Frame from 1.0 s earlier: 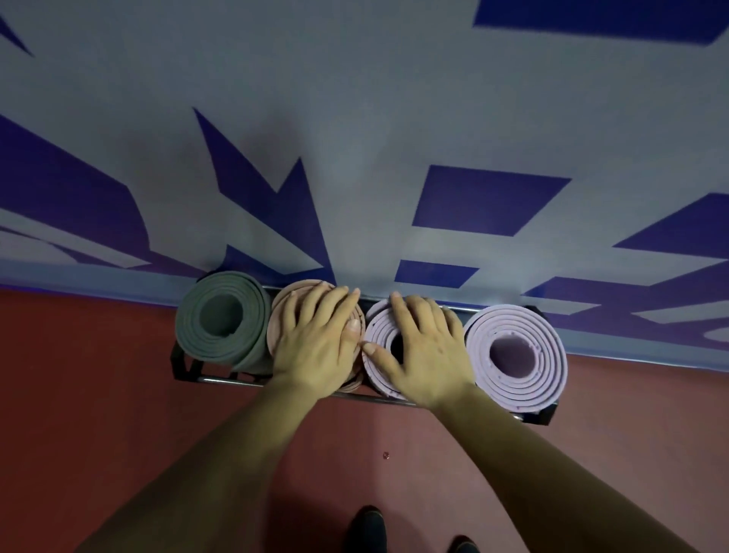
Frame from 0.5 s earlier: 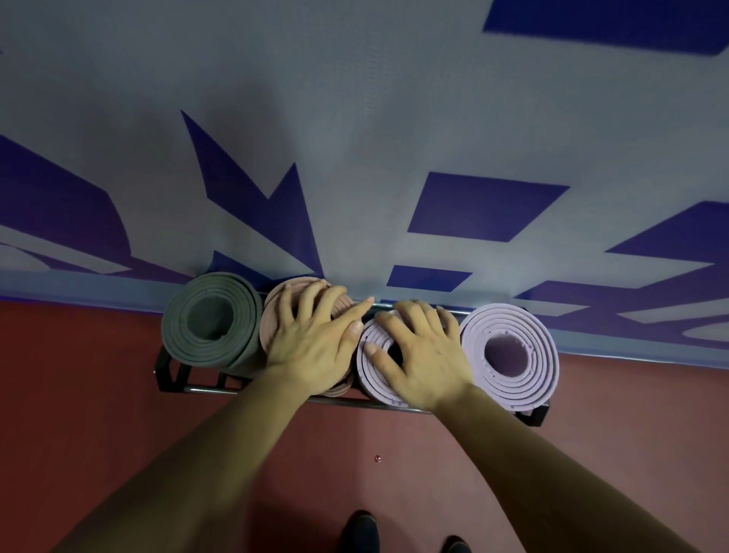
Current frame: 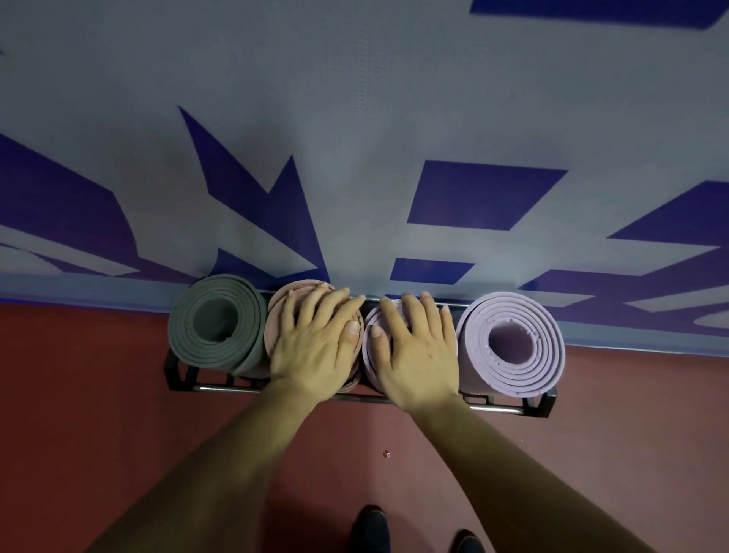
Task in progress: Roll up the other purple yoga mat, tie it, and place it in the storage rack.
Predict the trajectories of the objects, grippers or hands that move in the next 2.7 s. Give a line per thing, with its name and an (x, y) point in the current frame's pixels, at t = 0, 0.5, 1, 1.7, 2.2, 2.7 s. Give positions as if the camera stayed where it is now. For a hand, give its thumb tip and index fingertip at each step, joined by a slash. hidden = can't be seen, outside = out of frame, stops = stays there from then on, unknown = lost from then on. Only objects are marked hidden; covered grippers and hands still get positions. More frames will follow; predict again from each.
left hand: (351, 320)/(356, 301) (352, 330)/(343, 295) (352, 329)/(349, 295) (341, 334)/(336, 298) (288, 309)/(289, 279) (275, 313)/(269, 276)
right hand: (382, 328)/(390, 301) (371, 312)/(395, 274) (365, 310)/(396, 284) (373, 344)/(384, 308) (333, 329)/(341, 285) (300, 320)/(305, 281)

